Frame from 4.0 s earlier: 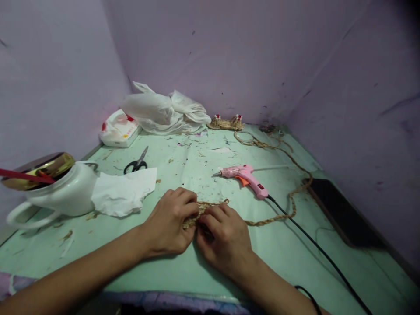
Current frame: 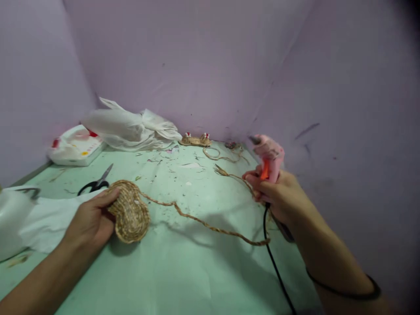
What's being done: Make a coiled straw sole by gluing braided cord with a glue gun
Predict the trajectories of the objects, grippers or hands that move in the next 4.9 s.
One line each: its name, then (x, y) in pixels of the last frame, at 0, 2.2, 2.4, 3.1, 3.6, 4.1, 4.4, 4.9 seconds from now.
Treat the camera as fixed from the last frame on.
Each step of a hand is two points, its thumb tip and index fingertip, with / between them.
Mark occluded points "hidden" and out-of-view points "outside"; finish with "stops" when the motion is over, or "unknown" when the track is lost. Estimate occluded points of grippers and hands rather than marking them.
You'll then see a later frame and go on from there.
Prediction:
coiled straw sole: (129, 211) (139, 222) (140, 223) (155, 227) (159, 250) (158, 255) stops
pink glue gun: (270, 156) (210, 107) (205, 155) (200, 194) (183, 164) (134, 180) (193, 185) (216, 232)
braided straw cord: (224, 232) (182, 175) (188, 206) (202, 170) (175, 207) (183, 173) (143, 190) (154, 191)
left hand: (122, 194)/(124, 183) (136, 198)/(136, 192) (136, 200)/(138, 194) (143, 215)/(142, 201) (154, 231)/(152, 233) (157, 215)/(155, 226) (150, 206)/(154, 215) (132, 220)/(147, 227)
right hand: (244, 181)/(251, 183) (193, 142)/(200, 140) (191, 182)/(193, 175) (192, 219)/(185, 199) (174, 188)/(172, 174) (133, 206)/(135, 194) (181, 206)/(179, 197) (214, 245)/(207, 247)

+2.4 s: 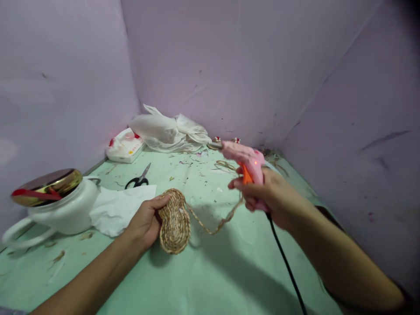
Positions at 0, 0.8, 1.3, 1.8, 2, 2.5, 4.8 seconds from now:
coiled straw sole: (174, 220) (190, 228) (194, 252) (182, 244) stops
pink glue gun: (247, 161) (239, 203) (223, 170) (176, 180) (230, 191) (257, 247) hidden
braided straw cord: (230, 214) (243, 177) (214, 213) (221, 179) (181, 190) (194, 194) (193, 189)
left hand: (173, 199)/(175, 193) (181, 215)/(179, 201) (191, 233)/(187, 234) (194, 217)/(189, 227) (187, 207)/(189, 217) (175, 219)/(188, 229) (349, 257)/(340, 257)
right hand: (234, 189)/(234, 182) (233, 229)/(223, 206) (214, 194)/(211, 178) (175, 205)/(177, 194) (220, 213)/(216, 203) (257, 263)/(245, 263) unknown

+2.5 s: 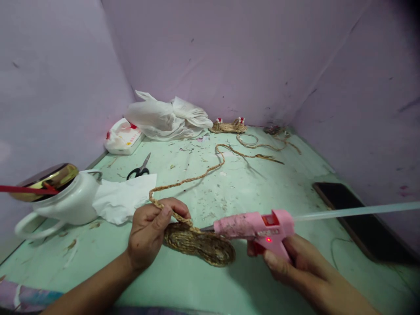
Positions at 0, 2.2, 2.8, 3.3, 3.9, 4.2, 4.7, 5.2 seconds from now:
pink glue gun: (261, 230) hidden hidden hidden (247, 178) (254, 184) (264, 189) (262, 188)
left hand: (171, 206)/(185, 216) (372, 237)/(361, 237) (348, 235)/(344, 237) (327, 241)/(313, 235) (269, 203)/(260, 198) (274, 217)/(267, 209) (282, 228)/(280, 232) (276, 221)/(275, 226)

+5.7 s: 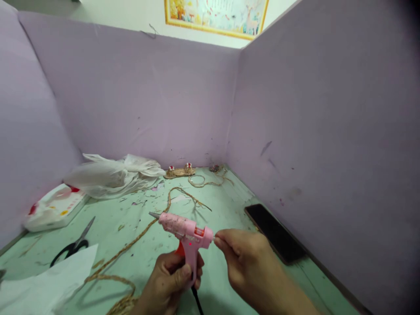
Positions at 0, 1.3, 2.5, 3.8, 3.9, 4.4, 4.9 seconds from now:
coiled straw sole: (123, 307) (123, 307) (138, 274) (137, 279) stops
pink glue gun: (188, 234) (191, 229) (198, 250) (184, 261) (183, 260) (191, 256) (198, 256)
braided straw cord: (138, 237) (138, 237) (142, 229) stops
left hand: (193, 266)/(202, 269) (197, 260)/(205, 263) (129, 277)/(128, 273) (132, 276)/(135, 273) (132, 276)/(135, 273) (132, 276)/(135, 273) (129, 276)/(133, 272)
right hand: (219, 241)/(222, 265) (192, 260)/(193, 255) (200, 260)/(195, 278) (183, 276)/(179, 291) (182, 275)/(181, 293) (192, 273)/(194, 290) (198, 274)/(200, 292)

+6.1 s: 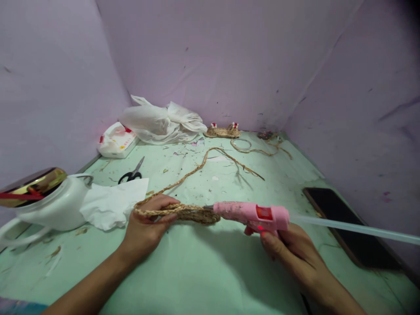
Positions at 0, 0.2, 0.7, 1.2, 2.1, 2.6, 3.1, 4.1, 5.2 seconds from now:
coiled straw sole: (186, 214) (185, 213) (186, 214) (187, 213) (183, 226) (181, 231) (183, 233) (176, 258) (180, 248)
pink glue gun: (256, 216) (258, 217) (256, 217) (260, 219) (271, 179) (243, 146) (243, 149) (243, 154) (243, 154)
braided straw cord: (188, 174) (189, 174) (189, 174) (191, 173) (191, 173) (185, 172) (185, 173) (164, 185) (223, 170)
left hand: (177, 209)/(180, 209) (176, 210)/(179, 208) (178, 210)/(180, 208) (177, 210)/(179, 208) (174, 223)/(174, 209) (173, 225)/(173, 216) (173, 228)/(176, 222) (160, 249)/(157, 268) (174, 271)/(169, 230)
right hand: (260, 232)/(242, 226) (262, 234)/(246, 230) (259, 234)/(251, 245) (265, 236)/(252, 243) (272, 178)/(262, 189) (243, 142)/(239, 146) (243, 146)/(240, 150) (178, 178)/(171, 181) (201, 221)/(192, 228)

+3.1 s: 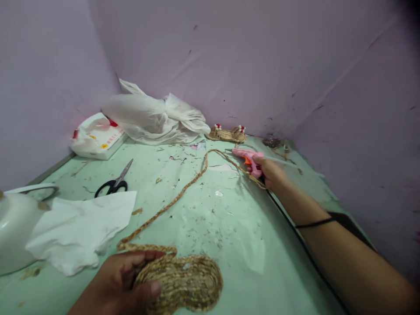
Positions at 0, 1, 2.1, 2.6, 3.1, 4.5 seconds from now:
coiled straw sole: (178, 283) outside (173, 303) (177, 304) (181, 306) (187, 305)
braided straw cord: (184, 190) (155, 204) (234, 193) (240, 193) (243, 194) (255, 202)
left hand: (165, 280)/(168, 259) (145, 314)/outside outside/(159, 273) outside/(169, 276) outside/(173, 284) outside/(175, 298)
right hand: (250, 156)/(246, 160) (174, 196)/(165, 199) (202, 261)/(190, 271) (209, 267)/(190, 275) (200, 291)/(193, 280) (220, 277)/(207, 274)

